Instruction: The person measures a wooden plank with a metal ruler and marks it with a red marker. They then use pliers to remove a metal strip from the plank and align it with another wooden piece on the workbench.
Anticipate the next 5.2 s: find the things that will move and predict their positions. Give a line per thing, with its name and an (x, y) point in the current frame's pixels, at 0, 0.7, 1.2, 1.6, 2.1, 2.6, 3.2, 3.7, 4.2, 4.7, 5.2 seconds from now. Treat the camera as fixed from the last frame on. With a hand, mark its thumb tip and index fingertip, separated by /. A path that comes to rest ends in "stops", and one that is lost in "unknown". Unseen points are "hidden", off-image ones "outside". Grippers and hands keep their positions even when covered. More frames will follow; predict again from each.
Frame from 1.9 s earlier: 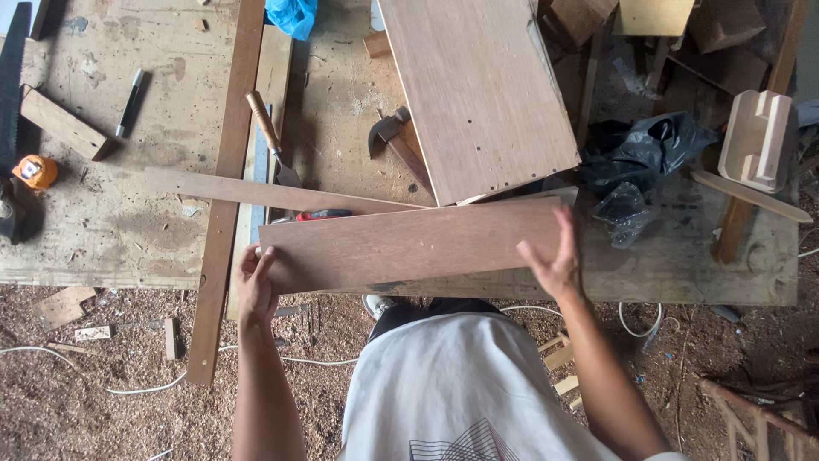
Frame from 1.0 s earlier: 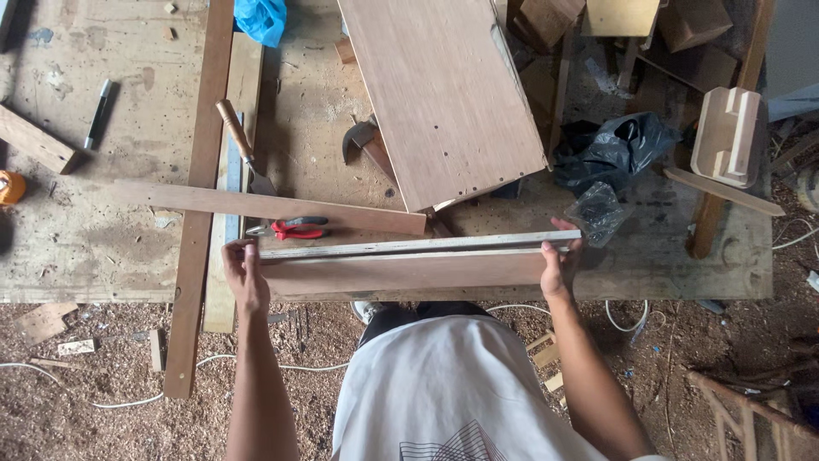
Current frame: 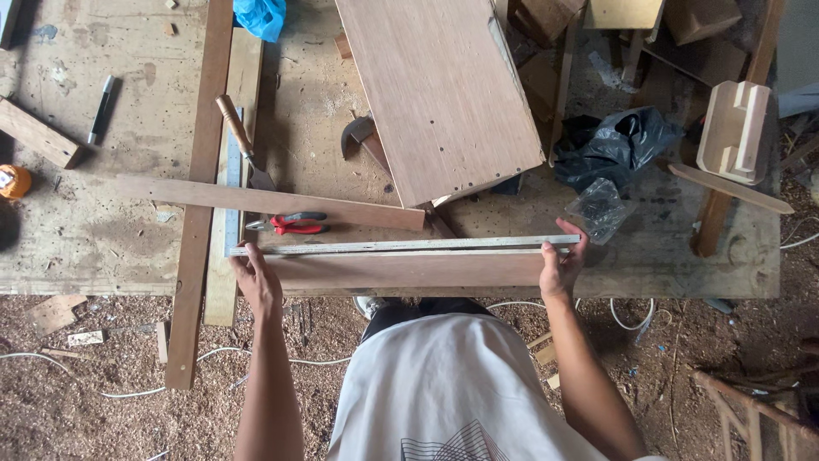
thick wooden plank with pale edge: (404, 245) (407, 243) (413, 246) (410, 245) (403, 246) (408, 246) (413, 242) (415, 241) (411, 239) (413, 230) (415, 229)
left hand: (249, 246)/(245, 245) (271, 261)/(235, 247) (270, 263)/(243, 244) (267, 259)/(239, 241) (263, 259)/(235, 243) (261, 259)/(239, 244) (265, 251)/(240, 241) (265, 249)/(262, 246) (390, 315)/(371, 243) (404, 305)/(411, 226) (404, 307)/(411, 224)
right hand: (545, 244)/(564, 224) (550, 242)/(561, 227) (551, 241)/(562, 234) (540, 259)/(571, 224) (536, 261)/(569, 229) (533, 254)/(574, 225) (531, 248)/(577, 225) (533, 247)/(576, 225) (533, 245)/(578, 224) (532, 235)/(573, 216) (529, 236)/(571, 218)

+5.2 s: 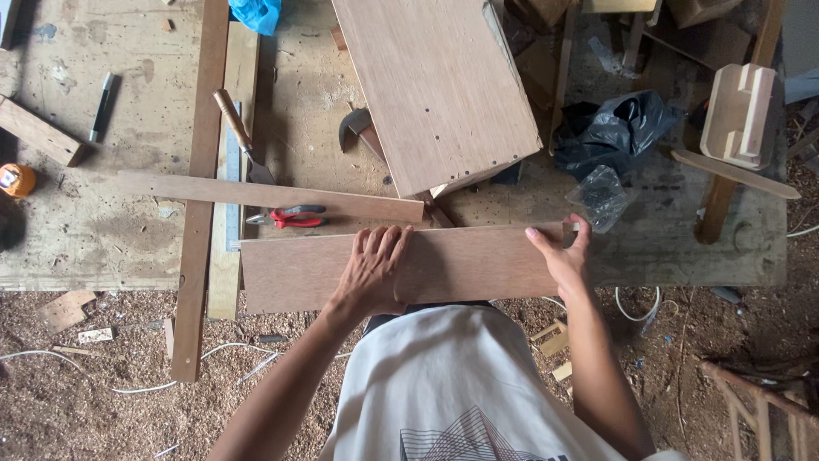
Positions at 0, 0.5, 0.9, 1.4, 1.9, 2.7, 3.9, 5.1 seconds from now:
thin rectangular plywood panel: (406, 268) (402, 272) (402, 273) (397, 274) (398, 273) (396, 272) (399, 289) (388, 257)
large plywood box: (434, 79) (434, 79) (435, 80) (458, 72) (473, 58) stops
left hand: (401, 310)/(406, 226) (401, 311)/(406, 228) (399, 312)/(406, 231) (394, 313)/(401, 233) (394, 311)/(402, 229) (391, 310)/(399, 230) (396, 322)/(404, 254) (384, 281)/(393, 216)
right hand: (529, 235)/(572, 216) (536, 228)/(578, 208) (430, 198)/(480, 176) (468, 160)/(507, 153) (459, 203)/(470, 206) (428, 217)/(431, 183) (437, 194)/(434, 166) (448, 211)/(448, 202)

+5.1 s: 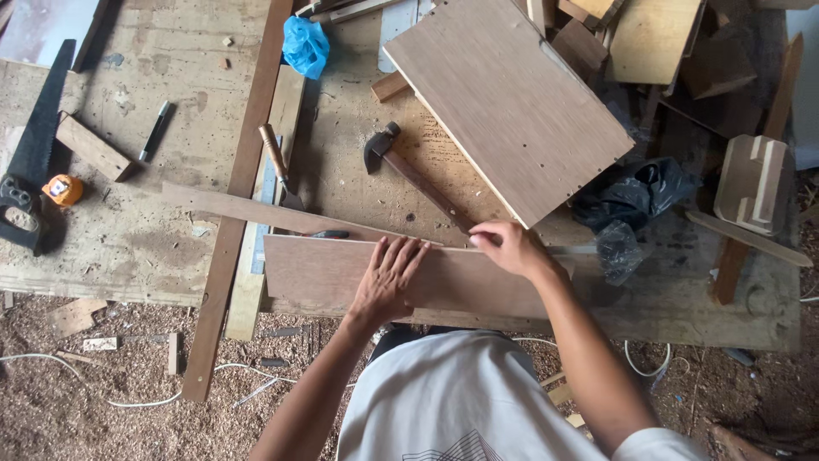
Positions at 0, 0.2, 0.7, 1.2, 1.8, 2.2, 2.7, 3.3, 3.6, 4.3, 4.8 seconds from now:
left hand: (407, 303)/(424, 240) (408, 303)/(422, 234) (417, 316)/(427, 240) (418, 327)/(434, 249) (417, 327)/(439, 244) (420, 326)/(437, 246) (425, 331)/(437, 248) (293, 248)/(269, 223) (291, 238)/(286, 237) (385, 307)/(383, 224) (372, 307)/(384, 231)
right hand: (475, 239)/(475, 231) (510, 231)/(516, 239) (585, 266)/(575, 244) (573, 279)/(570, 260) (586, 281)/(569, 259) (474, 309)/(493, 246) (460, 335)/(458, 250) (454, 334)/(448, 247) (448, 327)/(444, 241) (448, 314)/(454, 236) (451, 324)/(455, 240)

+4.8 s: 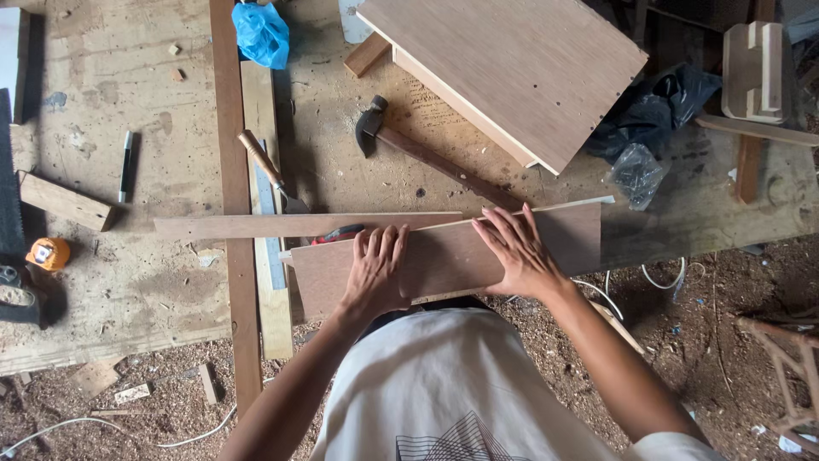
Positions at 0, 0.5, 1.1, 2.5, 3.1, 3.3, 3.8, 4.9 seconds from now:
left hand: (407, 303)/(402, 225) (409, 302)/(403, 226) (411, 308)/(402, 226) (431, 230)/(412, 237) (458, 228)/(451, 229) (458, 229)/(448, 231) stops
right hand: (488, 299)/(475, 217) (587, 207)/(617, 207) (580, 206)/(607, 201) (579, 208)/(605, 200) (582, 209)/(611, 203) (581, 210)/(611, 207) (584, 207)/(609, 209) (432, 160)/(444, 145)

